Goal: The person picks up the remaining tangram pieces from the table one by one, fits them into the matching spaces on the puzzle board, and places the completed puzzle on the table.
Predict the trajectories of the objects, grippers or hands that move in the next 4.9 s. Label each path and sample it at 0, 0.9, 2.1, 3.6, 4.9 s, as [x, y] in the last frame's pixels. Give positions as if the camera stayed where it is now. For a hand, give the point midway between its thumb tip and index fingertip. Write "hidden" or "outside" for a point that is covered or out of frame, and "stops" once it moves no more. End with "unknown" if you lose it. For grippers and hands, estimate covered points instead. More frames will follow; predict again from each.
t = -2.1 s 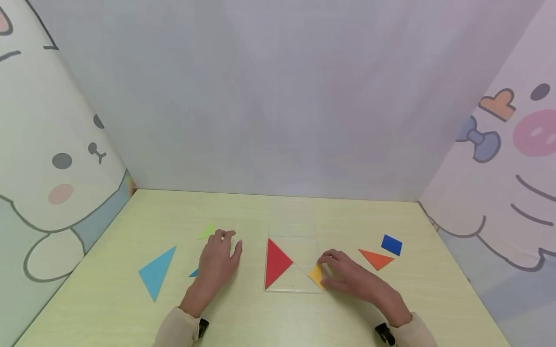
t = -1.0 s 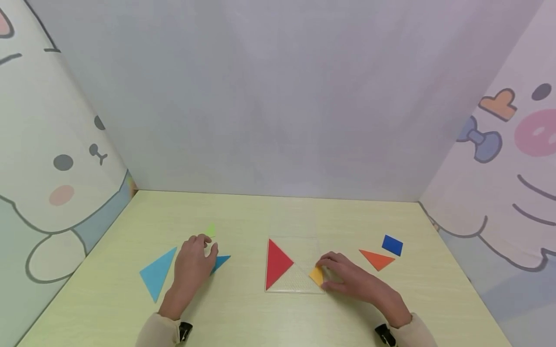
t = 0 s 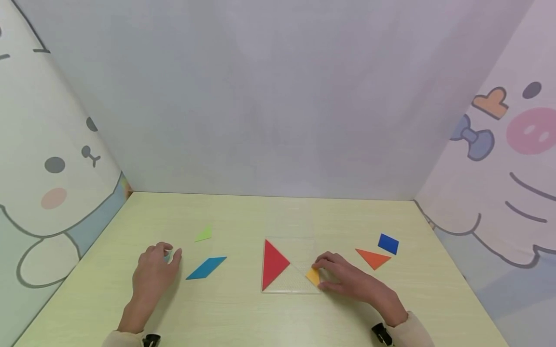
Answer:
large light blue triangle: [152, 274] [155, 273] [152, 274] [155, 266] [194, 249]
left hand: [169, 255] [144, 267] [141, 277] [140, 262] [182, 245]

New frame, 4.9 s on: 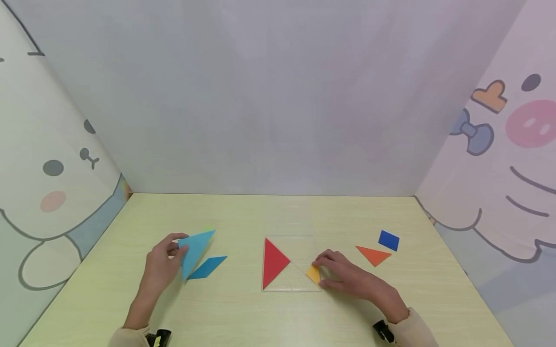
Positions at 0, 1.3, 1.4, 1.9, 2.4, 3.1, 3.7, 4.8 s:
large light blue triangle: [194, 250] [241, 254] [245, 254] [262, 261] [275, 265] [290, 275] [295, 279] [297, 280]
left hand: [182, 246] [236, 248] [240, 250] [258, 256] [274, 260] [290, 269] [296, 274] [298, 275]

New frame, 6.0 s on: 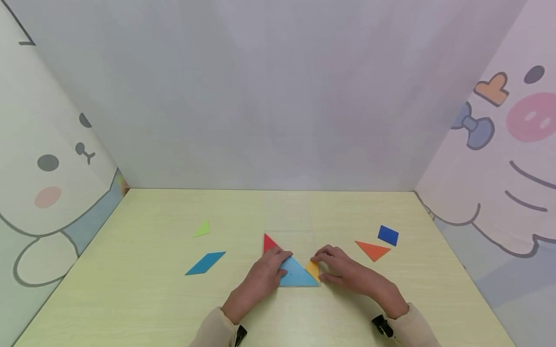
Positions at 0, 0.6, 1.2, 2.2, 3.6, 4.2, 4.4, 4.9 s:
left hand: [290, 268] [291, 271] [290, 269] [260, 265] [217, 262] [205, 263] stops

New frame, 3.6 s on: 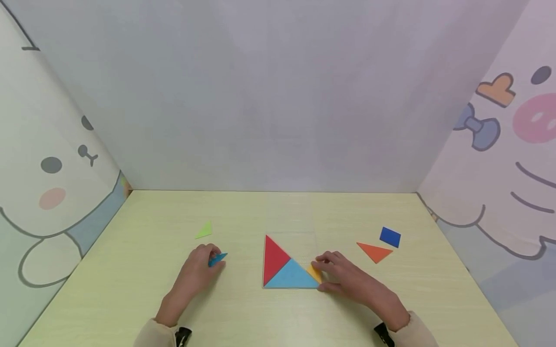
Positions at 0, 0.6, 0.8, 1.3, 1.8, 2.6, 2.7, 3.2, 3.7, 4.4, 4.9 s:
blue parallelogram: [214, 260] [208, 261] [208, 261] [209, 261] [212, 262] [221, 258] [223, 256] [233, 249] [245, 245] [260, 242] [268, 239]
left hand: [219, 263] [207, 264] [207, 265] [208, 264] [209, 263] [220, 256] [221, 255] [232, 248] [245, 245] [260, 241] [269, 237]

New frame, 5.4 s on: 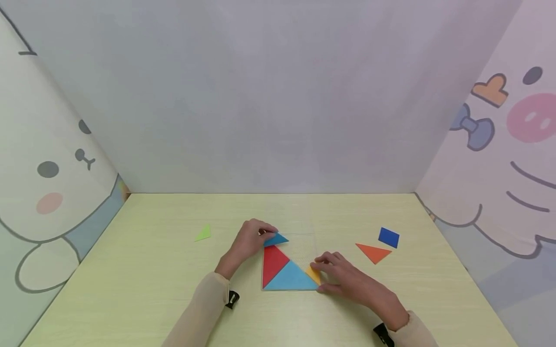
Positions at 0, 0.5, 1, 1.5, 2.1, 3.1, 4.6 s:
blue parallelogram: [275, 240] [279, 240] [283, 239] [285, 239] stops
left hand: [276, 236] [282, 235] [285, 234] [287, 235] [287, 238] [290, 243] [287, 245]

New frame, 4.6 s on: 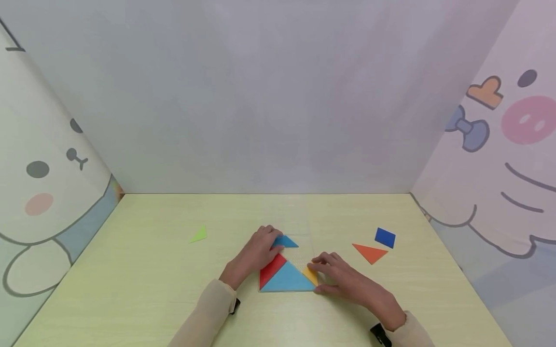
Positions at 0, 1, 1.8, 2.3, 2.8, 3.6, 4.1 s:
left hand: [283, 246] [282, 270] [285, 284] [284, 288] stops
right hand: [312, 283] [312, 282] [312, 283] [313, 282] [323, 274] [341, 258] [352, 249]

